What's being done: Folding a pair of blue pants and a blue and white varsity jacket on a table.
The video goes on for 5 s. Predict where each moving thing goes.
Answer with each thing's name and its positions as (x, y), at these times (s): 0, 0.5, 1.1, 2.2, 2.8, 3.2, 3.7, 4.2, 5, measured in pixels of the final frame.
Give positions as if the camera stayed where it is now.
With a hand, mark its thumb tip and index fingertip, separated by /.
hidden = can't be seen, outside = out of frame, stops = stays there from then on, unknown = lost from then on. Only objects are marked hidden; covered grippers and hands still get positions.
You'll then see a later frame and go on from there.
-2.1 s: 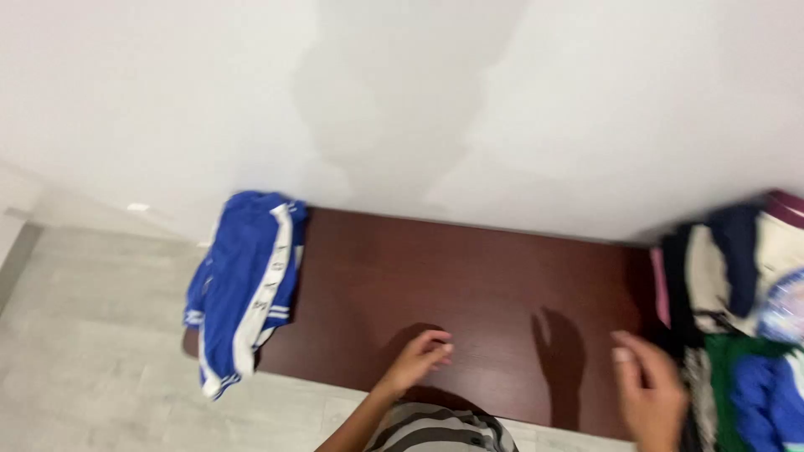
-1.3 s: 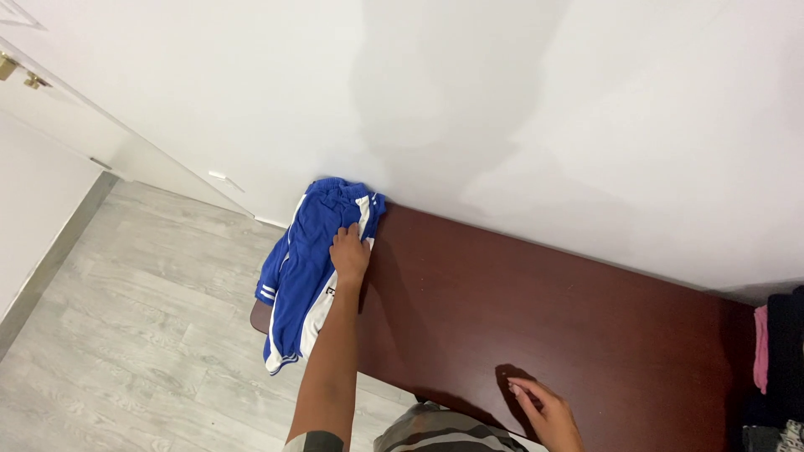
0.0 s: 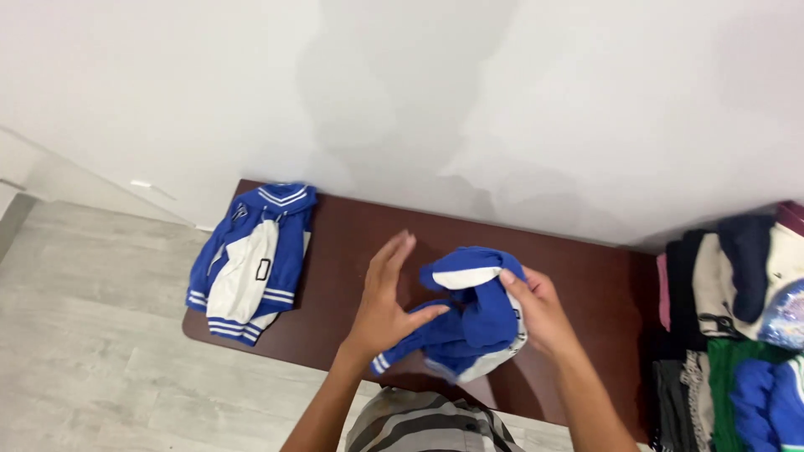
blue pants with white side stripes: (477, 314) (487, 268) (504, 261) (421, 283) (433, 288) (433, 288) (433, 288) (432, 294) (431, 301)
left hand: (446, 309)/(413, 237) (453, 212)/(453, 228) (418, 205)/(428, 206) (350, 271)/(349, 280) (409, 314)/(415, 289) (433, 332)/(420, 290) (423, 335)/(418, 296) (402, 284)/(393, 258) (417, 278)/(417, 252)
right hand: (497, 269)/(490, 274) (553, 301)/(549, 271) (640, 266)/(642, 269) (568, 363)/(559, 343) (439, 336)/(445, 305) (443, 361)/(460, 320) (537, 391)/(553, 360) (508, 279)/(524, 258) (432, 289)/(438, 262)

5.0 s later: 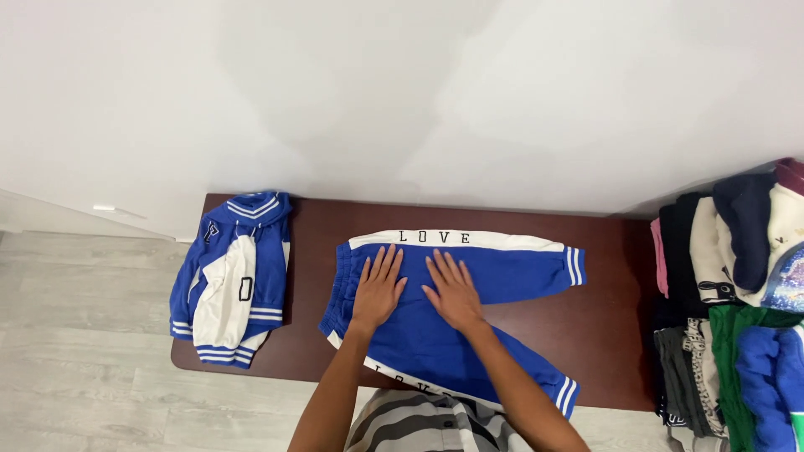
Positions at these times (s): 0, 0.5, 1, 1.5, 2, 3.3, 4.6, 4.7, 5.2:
blue pants with white side stripes: (420, 299) (420, 299) (428, 300) (431, 304) (456, 262) (463, 288) (481, 308) (480, 309) (415, 295)
left hand: (406, 278)/(403, 250) (393, 275)/(391, 249) (337, 319)/(326, 325) (329, 317)/(327, 293) (345, 245)/(341, 242) (355, 261)/(338, 264) (485, 315)/(478, 276) (476, 308)/(472, 275) (360, 274)/(375, 266)
right hand: (423, 287)/(426, 258) (522, 290)/(526, 265) (555, 398)/(568, 397) (605, 373)/(594, 355) (579, 251)/(579, 255) (566, 280)/(586, 273) (568, 320)/(578, 305) (575, 320)/(584, 297) (367, 293)/(380, 256)

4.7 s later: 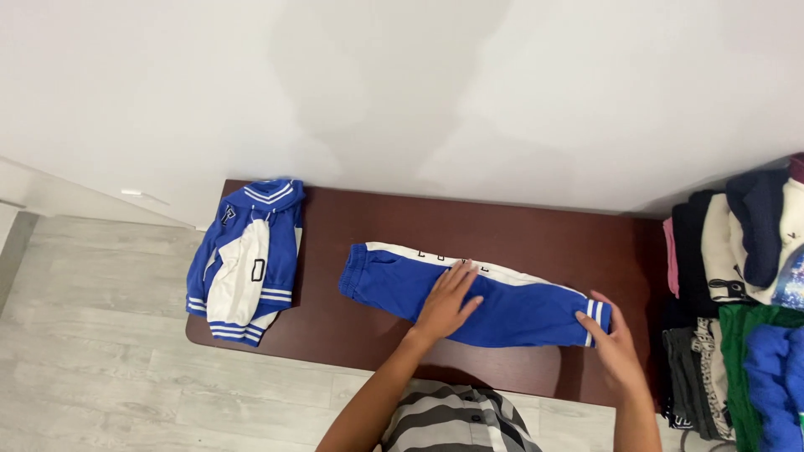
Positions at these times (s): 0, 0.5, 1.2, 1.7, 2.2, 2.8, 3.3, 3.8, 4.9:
blue pants with white side stripes: (484, 299) (418, 281) (395, 284) (432, 277) (613, 278) stops
blue and white varsity jacket: (247, 260) (247, 260) (247, 260) (247, 260) (247, 260) (248, 262) (323, 272) (411, 282) (435, 289)
left hand: (480, 298)/(478, 266) (367, 259)/(383, 253) (360, 267)/(335, 253) (390, 259)/(372, 238) (365, 279)/(353, 254) (290, 275)/(267, 256) (364, 269)/(349, 258) (383, 255)/(368, 228) (380, 256)/(378, 251)
right hand: (580, 314)/(590, 293) (373, 276)/(387, 242) (408, 298)/(411, 265) (408, 312)/(404, 279) (571, 286)/(604, 270) (585, 291)/(621, 272) (457, 306)/(460, 280) (467, 306)/(465, 298) (451, 313)/(453, 288)

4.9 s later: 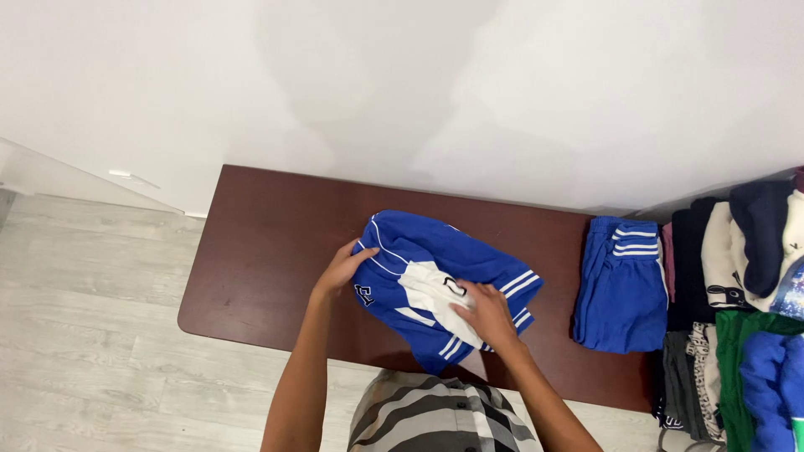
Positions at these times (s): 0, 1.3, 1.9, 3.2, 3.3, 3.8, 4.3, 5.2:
blue and white varsity jacket: (440, 286) (454, 277) (451, 291) (447, 302) (449, 303) (448, 305) (449, 302) (442, 264)
left hand: (386, 251)/(383, 245) (405, 243)/(398, 242) (403, 250)/(393, 251) (407, 287)/(409, 273) (410, 287)/(411, 275) (402, 279)/(407, 276) (392, 241)/(378, 229) (416, 202)/(416, 194)
right hand: (454, 310)/(456, 285) (485, 315)/(480, 299) (533, 299)/(538, 297) (431, 287)/(430, 272) (432, 287)/(432, 278) (432, 294)/(432, 289) (472, 263)/(472, 232) (507, 295)/(515, 284)

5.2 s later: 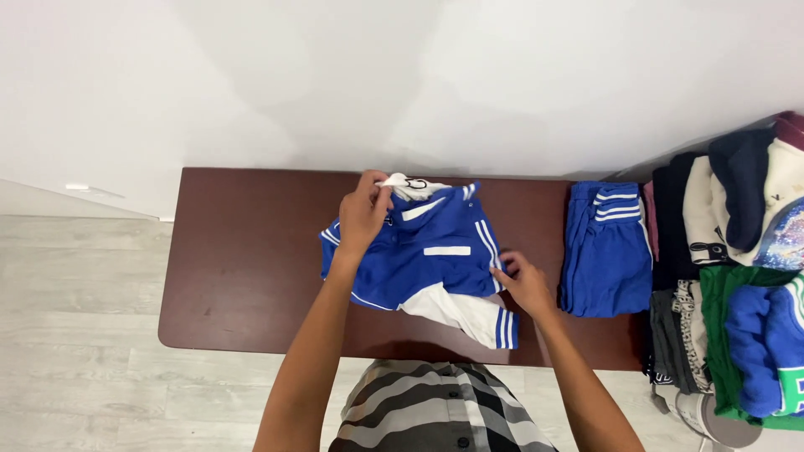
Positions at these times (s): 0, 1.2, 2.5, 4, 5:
blue and white varsity jacket: (421, 251) (433, 254) (418, 274) (427, 263) (420, 266)
left hand: (388, 189)/(387, 181) (386, 286)/(386, 293) (354, 325)/(341, 328) (389, 262)/(389, 250) (420, 293)/(421, 271)
right hand: (492, 272)/(500, 260) (471, 332)/(457, 329) (500, 340)/(506, 348) (508, 247)/(531, 222) (414, 261)/(413, 258)

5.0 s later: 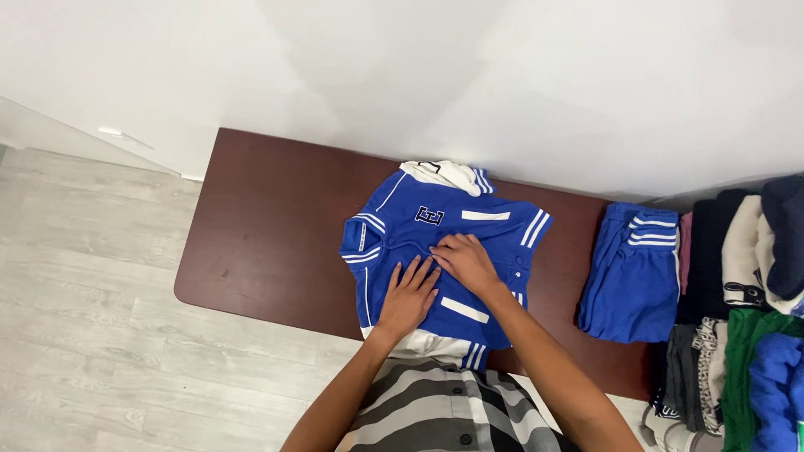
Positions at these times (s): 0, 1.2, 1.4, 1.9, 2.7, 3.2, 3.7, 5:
left hand: (436, 290)/(440, 269) (433, 291)/(438, 273) (465, 304)/(472, 284) (470, 304)/(475, 278) (470, 303)/(475, 277) (469, 303)/(475, 279) (511, 311)/(518, 284) (509, 311)/(518, 287)
right hand: (435, 258)/(434, 255) (472, 263)/(462, 245) (481, 258)/(477, 252) (482, 275)/(481, 271) (477, 276)/(476, 272) (513, 276)/(506, 259) (519, 266)/(516, 256) (524, 283)/(519, 275)

